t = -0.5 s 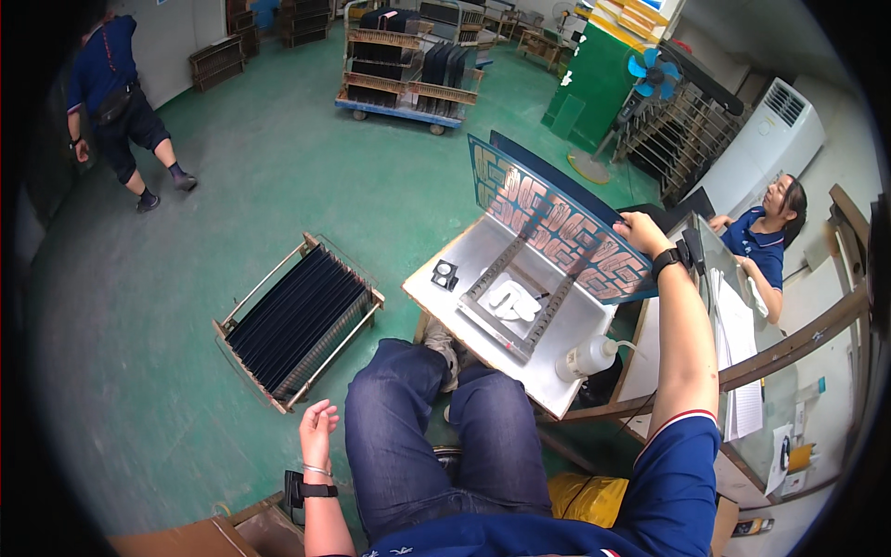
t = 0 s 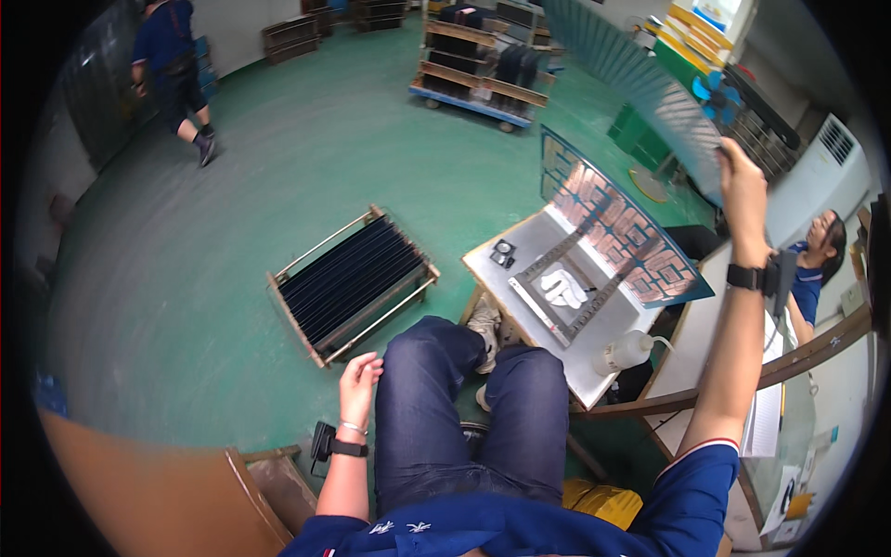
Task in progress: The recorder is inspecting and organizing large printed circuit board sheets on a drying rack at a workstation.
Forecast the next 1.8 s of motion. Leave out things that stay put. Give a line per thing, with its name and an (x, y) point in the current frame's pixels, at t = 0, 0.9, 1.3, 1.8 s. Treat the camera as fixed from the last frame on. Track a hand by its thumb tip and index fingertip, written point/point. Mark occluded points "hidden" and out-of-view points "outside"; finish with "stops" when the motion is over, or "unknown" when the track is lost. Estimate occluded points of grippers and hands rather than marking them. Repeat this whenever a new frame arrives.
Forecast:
large blue circuit board sheet with small round copper pads: (640, 86) (548, 125) (429, 167) (471, 152)
left hand: (370, 364)/(375, 355) (403, 393)/(410, 382) (373, 363)/(377, 355) (433, 321)/(435, 318)
right hand: (721, 153)/(723, 142) (680, 202)/(656, 173) (510, 202)/(504, 191) (499, 224)/(507, 219)

